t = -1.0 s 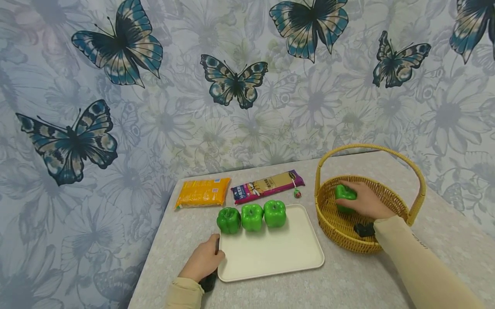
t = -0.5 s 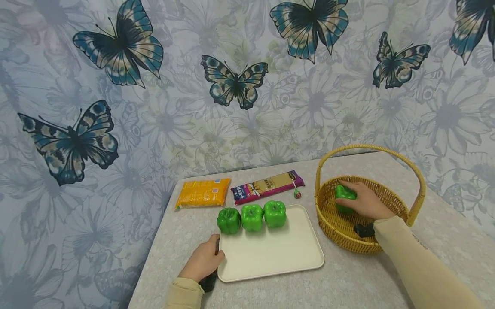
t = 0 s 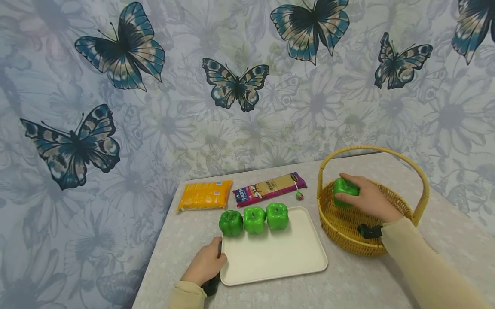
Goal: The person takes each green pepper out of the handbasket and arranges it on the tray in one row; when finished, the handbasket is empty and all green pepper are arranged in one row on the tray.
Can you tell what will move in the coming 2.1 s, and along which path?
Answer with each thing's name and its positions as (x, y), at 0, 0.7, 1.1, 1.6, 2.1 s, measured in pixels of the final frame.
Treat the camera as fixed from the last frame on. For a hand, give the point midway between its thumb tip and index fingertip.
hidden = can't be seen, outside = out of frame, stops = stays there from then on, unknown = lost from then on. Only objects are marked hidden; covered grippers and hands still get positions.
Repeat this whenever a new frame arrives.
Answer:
green bell pepper: (346, 192) (303, 207) (299, 211) stops
right hand: (331, 184) (291, 204) (288, 209) stops

